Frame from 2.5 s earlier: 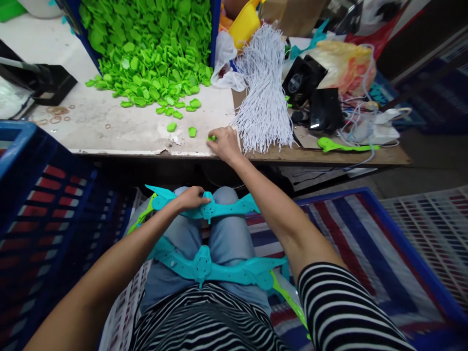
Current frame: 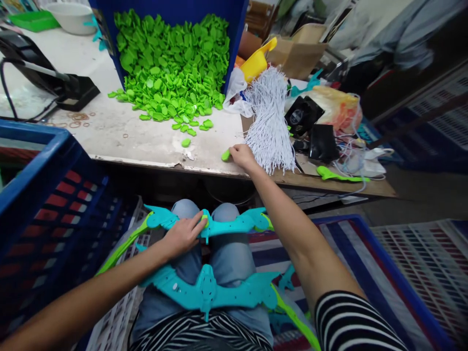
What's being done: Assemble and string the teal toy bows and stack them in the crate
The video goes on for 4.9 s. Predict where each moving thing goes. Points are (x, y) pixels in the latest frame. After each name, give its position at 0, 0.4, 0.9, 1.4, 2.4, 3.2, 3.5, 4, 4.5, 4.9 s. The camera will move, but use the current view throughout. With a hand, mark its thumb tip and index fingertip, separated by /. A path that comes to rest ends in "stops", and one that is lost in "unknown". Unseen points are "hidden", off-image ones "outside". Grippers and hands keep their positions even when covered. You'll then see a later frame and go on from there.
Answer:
teal toy bow with green limbs: (206, 226) (201, 224) (210, 220) (209, 222) (209, 222) (209, 222) (209, 222) (209, 222) (209, 217) (211, 224)
teal toy bow with green limbs: (207, 291) (207, 291) (205, 293) (215, 285) (212, 287) (212, 288) (213, 289) (210, 300) (214, 295) (214, 295)
small green plastic cap: (226, 155) (224, 159) (224, 159) (223, 159) (215, 288) (215, 287) (216, 293) (211, 301) (215, 293) (215, 293)
small green plastic cap: (186, 142) (186, 142) (186, 142) (186, 142) (186, 142) (186, 142) (186, 142) (186, 142) (186, 143) (214, 155)
left hand: (194, 235)/(206, 220) (189, 234)/(200, 222) (195, 225)/(210, 218) (213, 267)/(212, 253) (221, 283)/(216, 275) (214, 285)/(218, 278) (222, 287)/(215, 281) (219, 296)/(215, 284) (206, 224)/(217, 215) (219, 216)/(203, 216)
right hand: (229, 149)/(228, 157) (208, 213)/(208, 212) (208, 302)/(191, 288) (220, 157)/(223, 155) (211, 295)/(213, 276) (213, 296)/(212, 276) (212, 297)/(211, 273) (211, 285)/(202, 264) (191, 144)/(185, 145) (212, 159)/(211, 155)

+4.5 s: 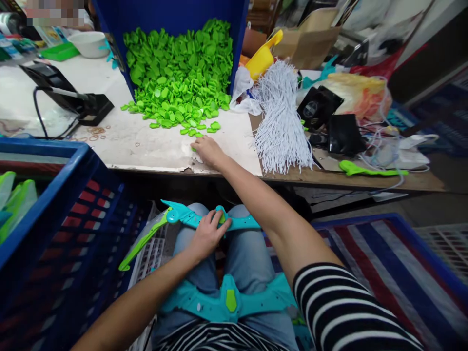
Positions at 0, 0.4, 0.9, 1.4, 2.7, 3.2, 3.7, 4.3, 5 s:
teal toy bow with green limbs: (221, 220) (224, 228) (227, 228) (229, 232) (225, 226) (221, 234) stops
teal toy bow with green limbs: (230, 302) (230, 302) (230, 302) (230, 302) (230, 302) (231, 292) (228, 316) (238, 302) (231, 294)
small green plastic cap: (222, 217) hidden hidden hidden hidden (221, 231) stops
small green plastic cap: (194, 147) (223, 157) (228, 197) (227, 232) (224, 220) hidden hidden hidden hidden
small green plastic cap: (215, 126) (215, 126) (215, 126) (215, 126) (215, 126) (214, 124) (244, 158) (236, 295) (228, 300)
left hand: (218, 228)/(229, 218) (231, 219)/(215, 220) (232, 216)/(218, 222) (232, 226)/(224, 226) (221, 234)/(230, 224) (232, 314)/(232, 275) (225, 350)/(230, 291) (245, 278)/(220, 277) (239, 299)/(228, 284)
right hand: (199, 148)/(193, 149) (221, 161)/(220, 157) (225, 202)/(224, 195) (223, 236)/(225, 221) (234, 198)/(228, 192) (215, 124)/(217, 123) (244, 158)/(240, 155) (237, 307)/(230, 292) (224, 305)/(230, 274)

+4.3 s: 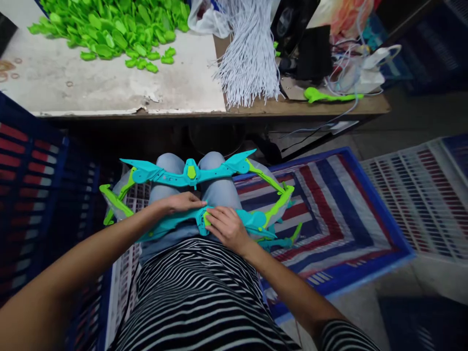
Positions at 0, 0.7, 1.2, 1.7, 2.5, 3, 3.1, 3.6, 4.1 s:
teal toy bow with green limbs: (205, 220) (202, 219) (194, 203) (193, 203) (188, 206) (190, 206) (191, 205) (198, 207) hidden
white string: hidden hidden hidden hidden (294, 155) (288, 156) (288, 157) (248, 232) (245, 244)
white string: hidden hidden hidden hidden (289, 151) (283, 153) (284, 155) (284, 156) (277, 158)
left hand: (212, 204)/(193, 209) (208, 221)/(202, 215) (186, 214)/(201, 204) (189, 216)/(198, 202) (270, 217)/(269, 220) (283, 218)/(284, 221) (285, 217)/(284, 222) (207, 230)/(192, 244) unknown
right hand: (207, 226)/(201, 218) (198, 229)/(202, 207) (272, 101)/(269, 101) unknown

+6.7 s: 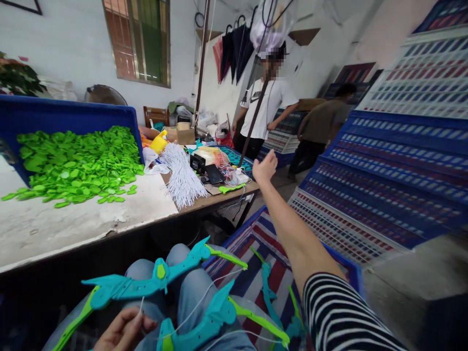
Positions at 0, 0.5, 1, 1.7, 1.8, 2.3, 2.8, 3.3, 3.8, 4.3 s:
teal toy bow with green limbs: (161, 276) (162, 275) (166, 277) (154, 266) (154, 266) (163, 269) (165, 270) (162, 272) (172, 267) (165, 270)
white string: hidden hidden (176, 318) (153, 286) (153, 286) (164, 283) (177, 295) (164, 303) (171, 291) (130, 290)
right hand: (250, 162)/(253, 152) (144, 311)/(135, 286) (157, 288)/(145, 277) (158, 271)/(149, 265) (158, 272)/(149, 265) (158, 279)/(149, 270) (151, 284)/(143, 269) (115, 290)/(118, 292) (139, 253)/(139, 260) (131, 291)/(125, 299)

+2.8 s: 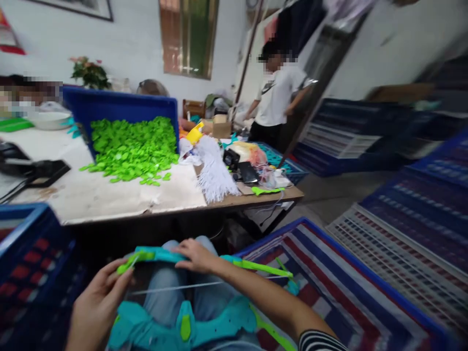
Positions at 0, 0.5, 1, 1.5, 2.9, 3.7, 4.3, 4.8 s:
teal toy bow with green limbs: (189, 257) (189, 259) (197, 258) (191, 258) (194, 262) (197, 268) (195, 262) (195, 262)
teal toy bow with green limbs: (186, 328) (186, 328) (186, 328) (186, 328) (186, 328) (186, 328) (191, 319) outside
small green plastic cap: (186, 328) (186, 328) (186, 328) (186, 328) (186, 328) (186, 328) (188, 316) hidden
white string: (247, 345) (247, 345) hidden hidden hidden hidden outside outside
white string: (197, 285) (185, 288) (192, 279) (158, 266) (165, 262) (175, 271) (165, 283) (165, 283)
left hand: (139, 270)/(132, 262) (146, 270)/(142, 263) (166, 258)/(172, 260) (156, 258)/(153, 264) (168, 264)/(163, 268) (171, 276)/(175, 282) outside outside
right hand: (175, 266)/(170, 250) (147, 263)/(150, 265) (170, 236)/(169, 243) (160, 269)/(154, 274) (165, 260)/(165, 266) (175, 269)/(172, 276) outside outside

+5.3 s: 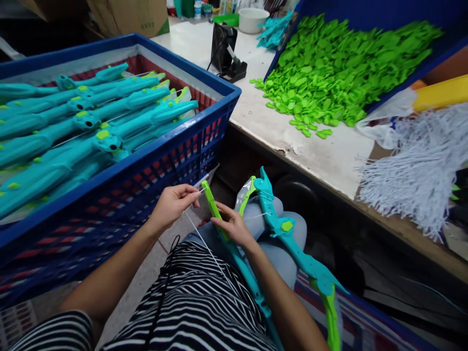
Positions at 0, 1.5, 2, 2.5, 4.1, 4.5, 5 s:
teal toy bow with green limbs: (285, 229) (285, 229) (285, 229) (285, 229) (286, 227) (321, 237) (354, 212)
teal toy bow with green limbs: (247, 275) hidden (301, 317) (262, 253) (271, 295) stops
small green plastic cap: (287, 226) (287, 226) (287, 226) (287, 226) (288, 223) (318, 235) (339, 215)
small green plastic cap: hidden hidden hidden hidden (264, 285) (274, 291) (274, 291)
white string: (207, 248) hidden outside (296, 302) (273, 344) outside outside
white string: (256, 216) (256, 216) (256, 216) (256, 216) (270, 278) (297, 278) (344, 243)

